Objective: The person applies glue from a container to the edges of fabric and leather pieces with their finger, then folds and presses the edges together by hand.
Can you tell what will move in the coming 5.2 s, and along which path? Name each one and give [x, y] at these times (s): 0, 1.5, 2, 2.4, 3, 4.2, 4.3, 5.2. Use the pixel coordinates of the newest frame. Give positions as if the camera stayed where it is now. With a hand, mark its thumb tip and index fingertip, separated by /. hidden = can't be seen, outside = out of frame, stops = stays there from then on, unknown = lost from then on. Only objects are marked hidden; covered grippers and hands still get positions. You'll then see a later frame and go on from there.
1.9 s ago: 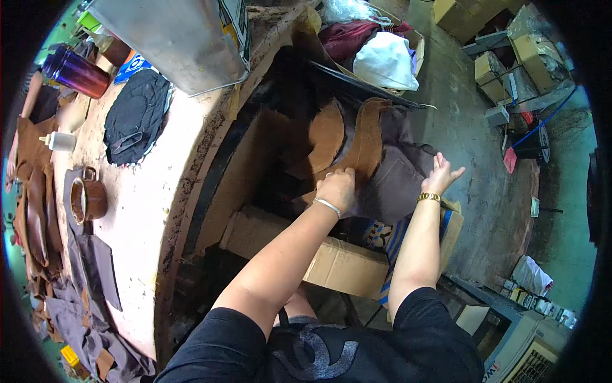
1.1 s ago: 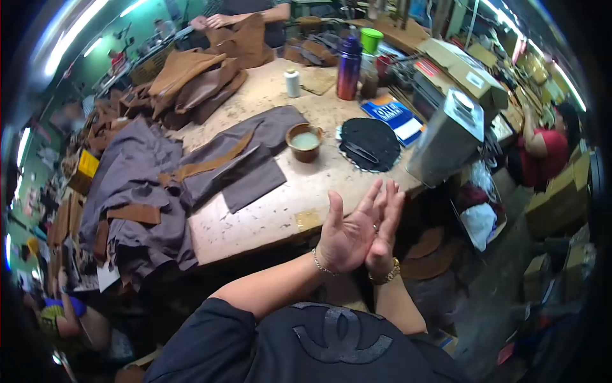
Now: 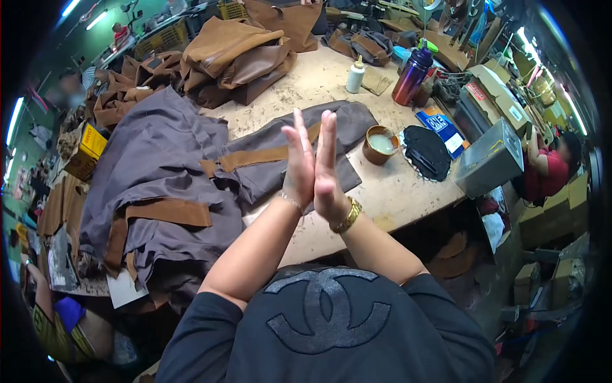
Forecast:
grey fabric lining with brown leather trim: [273, 161] [306, 154] [301, 158] [291, 186] [298, 184] [288, 186] [285, 184] [296, 183]
left hand: [275, 131]/[303, 110] [310, 141]/[297, 135] [268, 153]/[273, 145] [293, 167]/[286, 158] [301, 160]/[296, 149] [332, 175]/[330, 175] [330, 177]/[330, 179] [332, 166]/[337, 169]
right hand: [326, 205]/[333, 116] [370, 174]/[393, 145] [379, 153]/[401, 119] [319, 145]/[327, 116] [325, 150]/[328, 119] [341, 169]/[344, 143] [340, 171]/[342, 145] [341, 163]/[345, 142]

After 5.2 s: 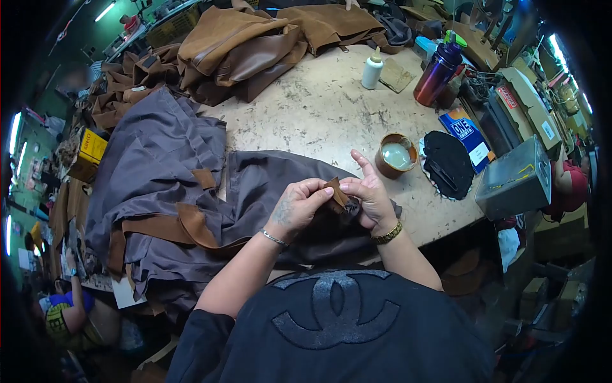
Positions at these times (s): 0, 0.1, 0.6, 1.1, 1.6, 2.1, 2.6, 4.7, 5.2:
grey fabric lining with brown leather trim: [296, 196] [290, 192] [287, 197] [305, 200] [301, 220] [346, 261] [314, 278] [329, 314] [280, 174]
left hand: [332, 191]/[338, 193] [330, 190]/[336, 193] [345, 219]/[332, 211] [305, 210]/[319, 204] [330, 260]/[318, 243] [356, 308]/[348, 294] [329, 333]/[333, 324] [254, 256]/[279, 238] [262, 242]/[272, 221]
right hand: [343, 186]/[353, 154] [343, 185]/[352, 154] [346, 192]/[357, 148] [336, 175]/[347, 109] [318, 278]/[318, 201] [361, 335]/[374, 302] [316, 358]/[343, 308] [405, 335]/[464, 260] [357, 82]/[359, 35]

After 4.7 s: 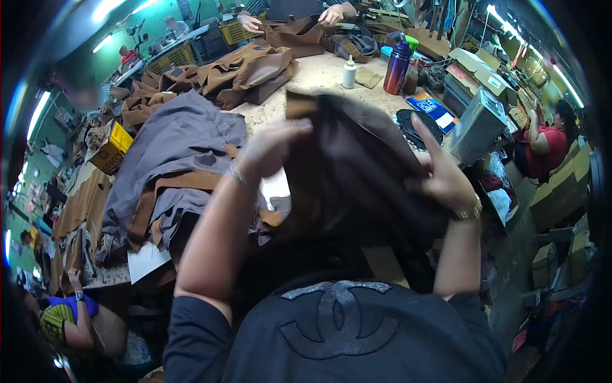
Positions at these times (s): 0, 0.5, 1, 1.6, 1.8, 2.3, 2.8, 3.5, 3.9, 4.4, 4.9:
grey fabric lining with brown leather trim: [349, 168] [299, 116] [310, 125] [316, 120] [316, 120] [315, 119] [305, 116] [322, 109] stops
left hand: [297, 125]/[312, 108] [293, 147]/[299, 134] [306, 152]/[314, 152] [319, 145]/[329, 146] [316, 142]/[328, 143] [331, 152]/[330, 141] [320, 132]/[336, 129] [308, 121]/[344, 123] [305, 123]/[349, 120] stops
right hand: [410, 180]/[417, 112] [338, 70]/[335, 42] [375, 116]/[375, 119] [384, 120]/[389, 120] [392, 122]/[399, 120] [434, 79]/[405, 88] [369, 132]/[346, 139] [369, 151]/[353, 137] [377, 161]/[355, 148] [376, 155]/[364, 135] [374, 170]/[357, 149]

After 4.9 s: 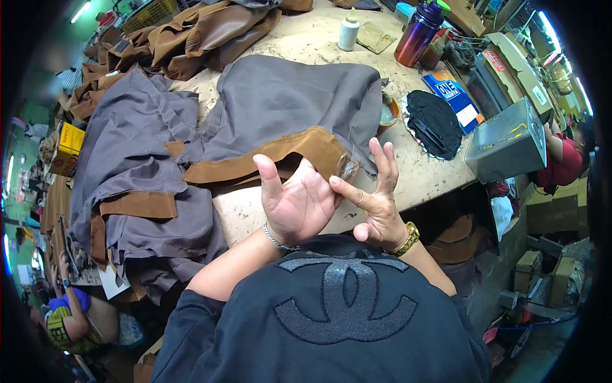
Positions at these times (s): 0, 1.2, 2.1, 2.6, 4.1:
grey fabric lining with brown leather trim: [289, 115] [292, 114] [210, 40] [276, 61] [316, 58]
left hand: [246, 155]/[336, 134] [243, 154]/[334, 127] [68, 111]/[142, 37] [220, 96]/[310, 55] [202, 104]/[311, 55]
right hand: [354, 241]/[337, 185] [348, 247]/[345, 184] [381, 112]/[386, 116] [412, 141]/[417, 117] [418, 200]/[405, 125]

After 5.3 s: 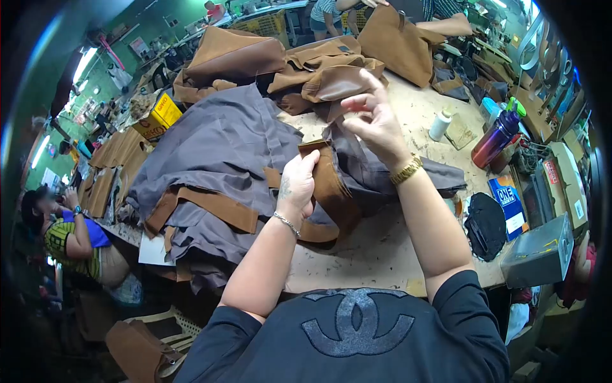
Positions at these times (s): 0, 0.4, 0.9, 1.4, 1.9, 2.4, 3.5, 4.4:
grey fabric lining with brown leather trim: [359, 177] [353, 177] [353, 186] [355, 189] [362, 189] [365, 187] [347, 127] [363, 127]
left hand: [316, 150]/[324, 150] [320, 137]/[330, 128] [319, 145]/[330, 139] [326, 143]/[331, 142] [330, 146]/[335, 140] [332, 148]/[339, 139] [304, 82]/[324, 87] [329, 112]/[340, 105]
right hand: [348, 124]/[358, 80] [349, 140]/[341, 90] [346, 155]/[339, 101] [354, 157]/[322, 144] [355, 152]/[328, 132] [362, 148]/[334, 133] [457, 178]/[456, 161] [454, 230]/[464, 216]

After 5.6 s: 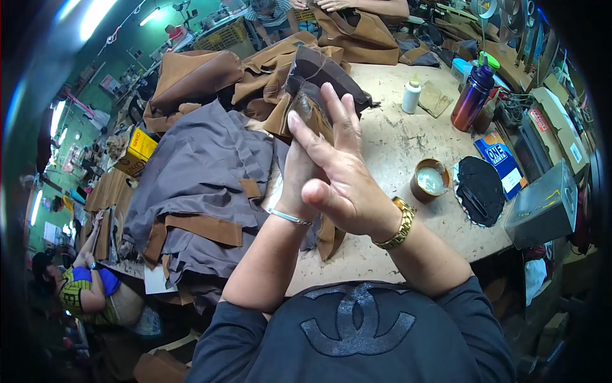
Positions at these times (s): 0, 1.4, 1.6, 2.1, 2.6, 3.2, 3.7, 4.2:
grey fabric lining with brown leather trim: [316, 105] [308, 119] [303, 106] [320, 93] [317, 100] [359, 125] stops
left hand: [318, 133]/[296, 100] [305, 111]/[296, 99] [275, 58]/[287, 49] [318, 168]/[311, 163] [327, 93]/[355, 89] [315, 99]/[345, 98] [329, 110]/[356, 103] [377, 148]/[383, 139]
right hand: [301, 215]/[293, 126] [374, 174]/[394, 104] [329, 171]/[370, 104] [397, 14]/outside [281, 15]/outside [437, 165]/[436, 174] [439, 193]/[449, 188] [476, 171]/[490, 141]

